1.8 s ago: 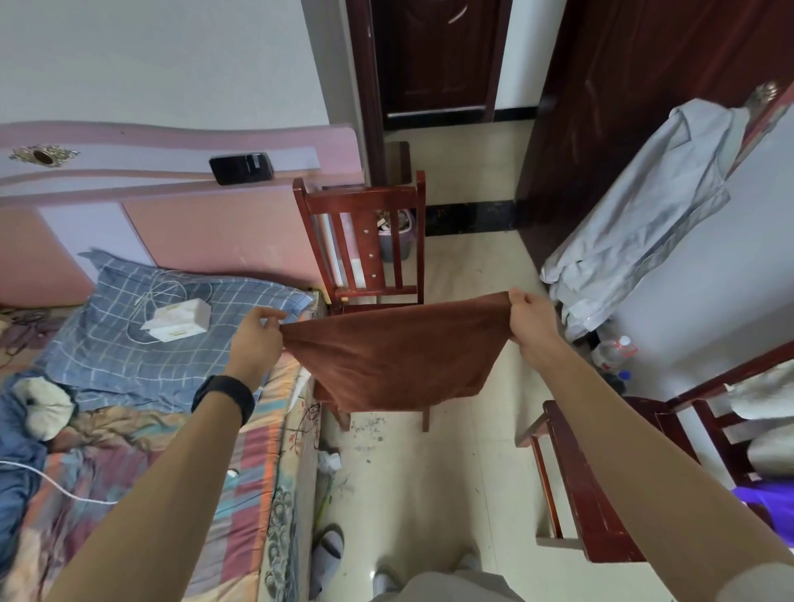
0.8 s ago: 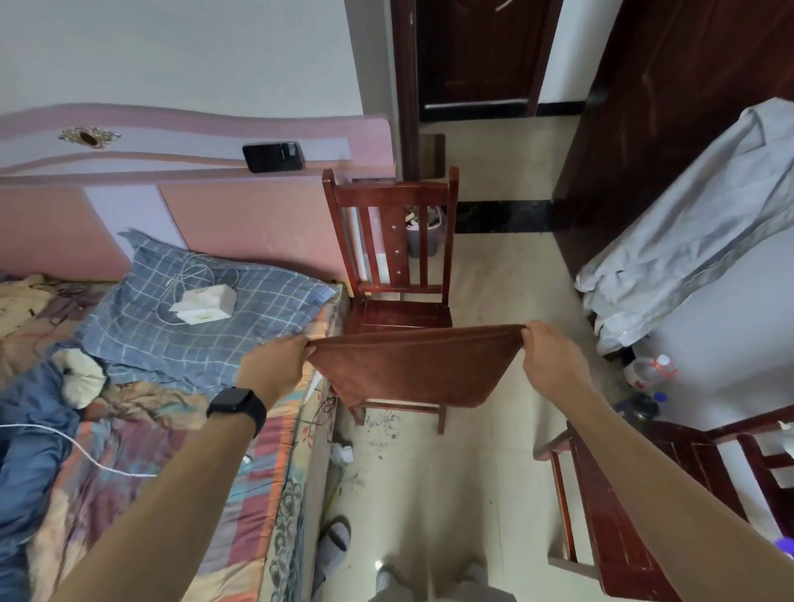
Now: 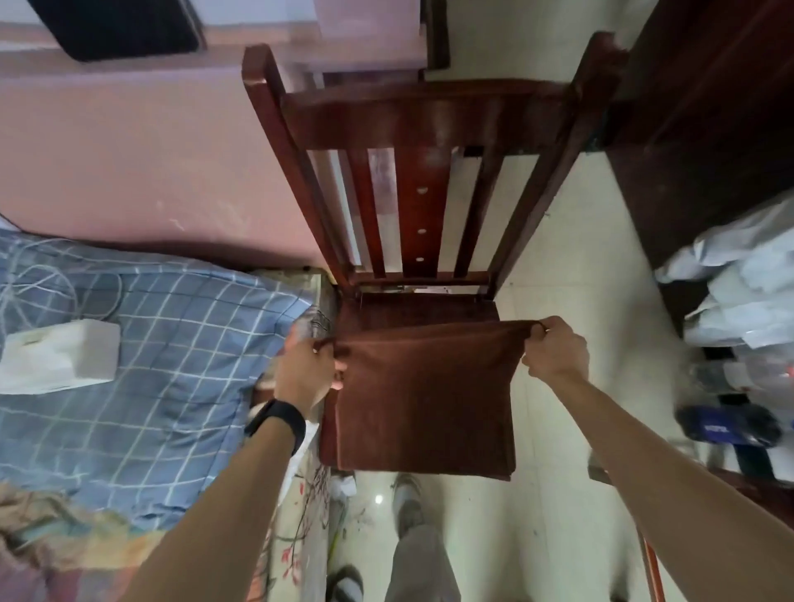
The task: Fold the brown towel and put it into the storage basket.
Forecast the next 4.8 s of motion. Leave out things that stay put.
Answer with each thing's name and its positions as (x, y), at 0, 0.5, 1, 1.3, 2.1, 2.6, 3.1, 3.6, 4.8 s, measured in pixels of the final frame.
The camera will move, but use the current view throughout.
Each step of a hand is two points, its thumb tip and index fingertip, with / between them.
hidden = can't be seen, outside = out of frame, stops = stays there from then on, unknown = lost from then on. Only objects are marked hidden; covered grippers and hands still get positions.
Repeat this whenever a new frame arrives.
brown towel: (426, 397) (428, 361) (428, 365) (428, 369) (420, 346) (426, 351) (426, 350) (427, 355) (447, 467)
left hand: (325, 345)/(328, 341) (367, 370)/(348, 357) (346, 439)/(338, 436) (342, 444)/(334, 442) (331, 344)/(325, 345) (350, 400)/(344, 400) (351, 406)/(341, 415) (347, 409)/(352, 417) (289, 418)/(292, 411)
right hand: (538, 327)/(532, 332) (496, 359)/(513, 348) (486, 455)/(494, 458) (486, 446)/(495, 445) (516, 325)/(518, 323) (499, 400)/(500, 409) (500, 405)/(502, 421) (506, 413)/(504, 421) (610, 413)/(616, 411)

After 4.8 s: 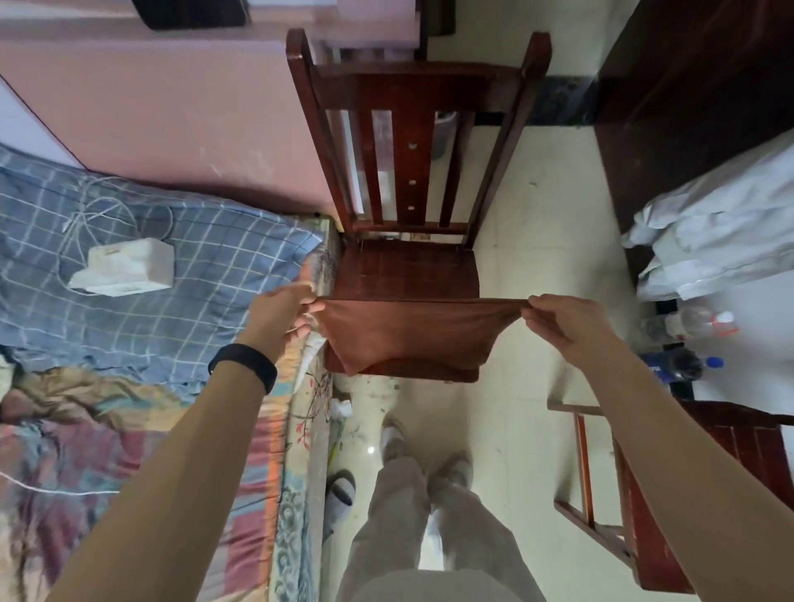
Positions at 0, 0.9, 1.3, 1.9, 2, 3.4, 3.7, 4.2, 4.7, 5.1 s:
brown towel: (416, 330) (412, 322) (412, 344) (408, 326) (407, 321) (412, 319) (409, 315) (409, 315) (416, 314) (418, 323)
left hand: (311, 295)/(313, 293) (341, 369)/(345, 367) (344, 414)/(342, 404) (339, 326)/(338, 325) (341, 311)/(338, 312) (345, 288)/(341, 283) (376, 295)/(366, 278) (384, 311)/(368, 294) (402, 298)/(410, 281) (396, 368)/(373, 363)
right hand: (526, 299)/(531, 300) (482, 381)/(488, 379) (486, 411)/(486, 406) (480, 327)/(481, 327) (479, 313)/(480, 314) (471, 283)/(472, 278) (440, 287)/(447, 275) (439, 300)/(445, 281) (458, 336)/(469, 337) (446, 374)/(449, 379)

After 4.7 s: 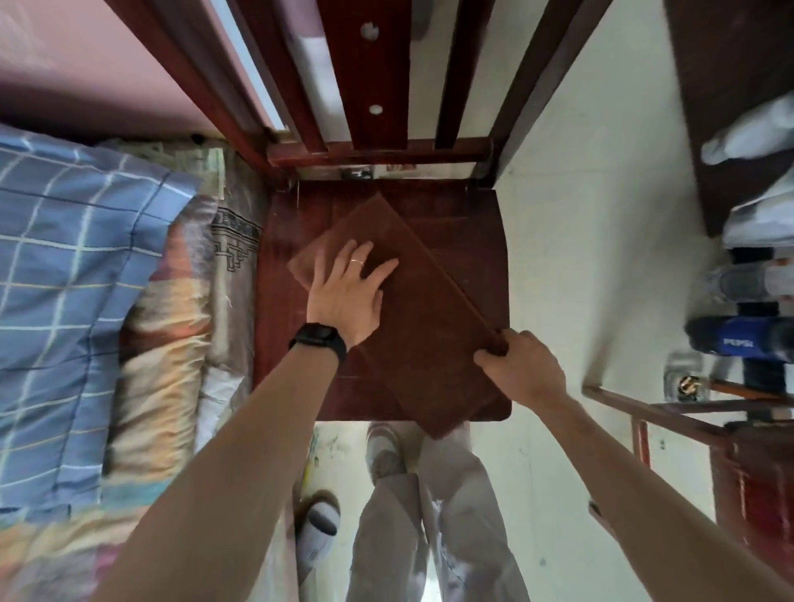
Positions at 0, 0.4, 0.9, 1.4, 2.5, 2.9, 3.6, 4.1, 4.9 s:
brown towel: (403, 317) (407, 332) (409, 344) (424, 462) (413, 373) (413, 371) (411, 367) (414, 372) (444, 420)
left hand: (378, 290)/(389, 258) (375, 419)/(335, 410) (378, 450)/(377, 449) (365, 567)/(370, 551) (358, 317)/(351, 327) (361, 310)/(345, 317) (401, 369)/(392, 326) (374, 349)/(348, 343) (382, 403)/(363, 376)
right hand: (478, 352)/(494, 348) (461, 418)/(465, 423) (482, 420)/(479, 428) (501, 551)/(507, 545) (473, 316)/(474, 322) (468, 318)/(479, 322) (425, 361)/(439, 320) (445, 352)/(481, 344) (508, 419)/(521, 393)

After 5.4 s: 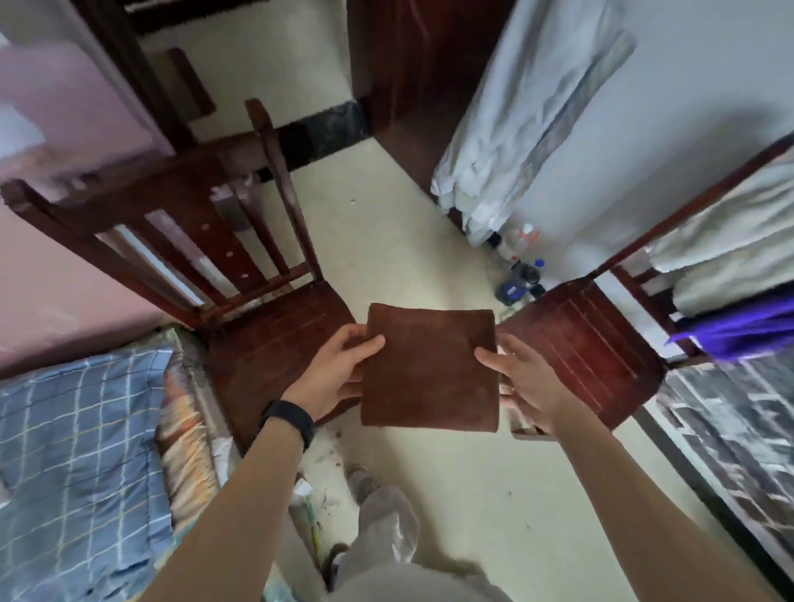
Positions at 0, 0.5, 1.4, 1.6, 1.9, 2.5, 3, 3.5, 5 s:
brown towel: (431, 369) outside outside outside outside outside outside outside outside
left hand: (386, 339)/(382, 334) outside unknown
right hand: (474, 354)/(474, 340) outside unknown

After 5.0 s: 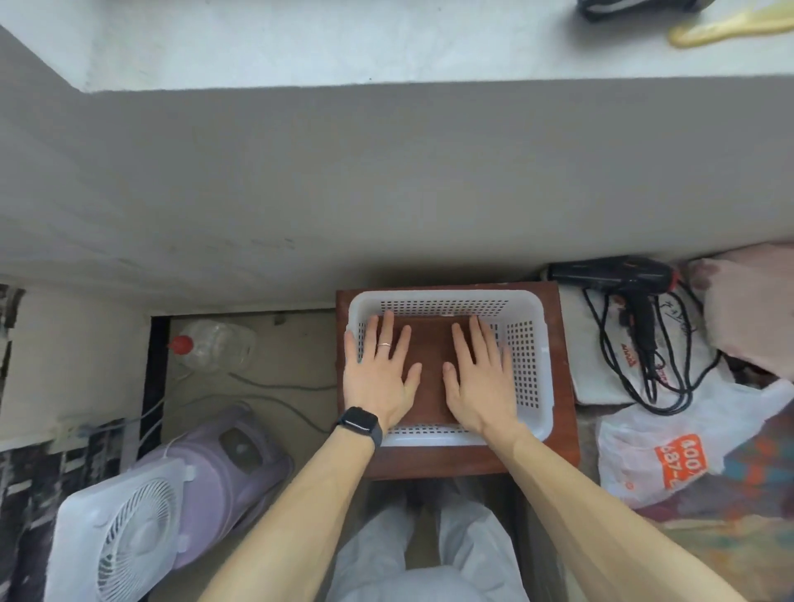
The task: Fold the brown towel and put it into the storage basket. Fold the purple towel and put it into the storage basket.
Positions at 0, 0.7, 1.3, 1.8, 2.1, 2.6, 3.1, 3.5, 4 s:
left hand: (416, 363)/(401, 326) (226, 503)/(173, 452) unknown
right hand: (450, 362)/(461, 325) (316, 451)/(305, 400) unknown

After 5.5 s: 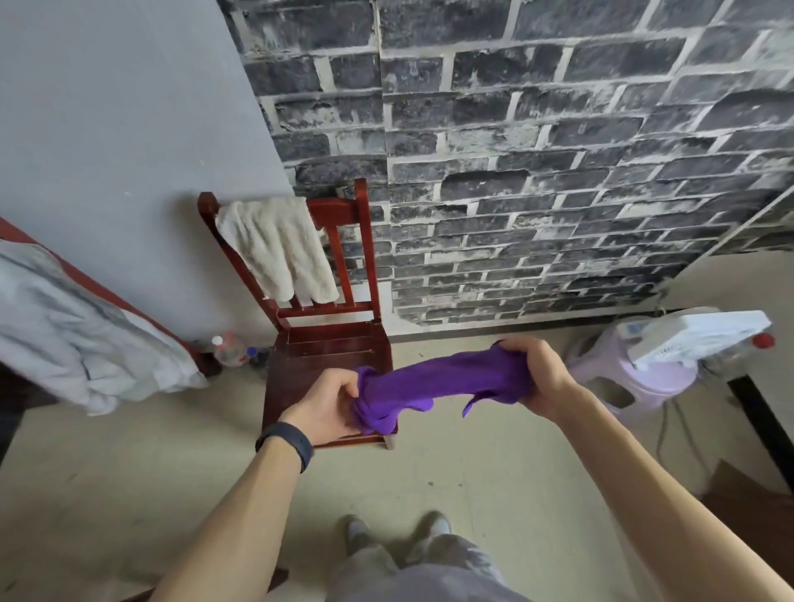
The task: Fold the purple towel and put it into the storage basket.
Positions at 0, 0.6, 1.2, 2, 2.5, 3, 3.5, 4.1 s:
purple towel: (437, 381) (403, 381) (371, 395) (378, 334) (376, 306) (373, 270) (353, 352) (322, 412)
left hand: (357, 395)/(369, 393) (312, 340)/(317, 329) (295, 336)/(287, 335) (282, 321)/(270, 310) (258, 251)/(264, 237) (251, 246)/(253, 232) (248, 336)/(238, 327) (244, 389)/(232, 390)
right hand: (498, 348)/(489, 355) (495, 349)/(495, 362) (435, 394)/(440, 397) (501, 281)/(491, 292) (502, 248)/(501, 255) (512, 212)/(506, 219) (470, 298)/(467, 310) (407, 366)/(405, 371)

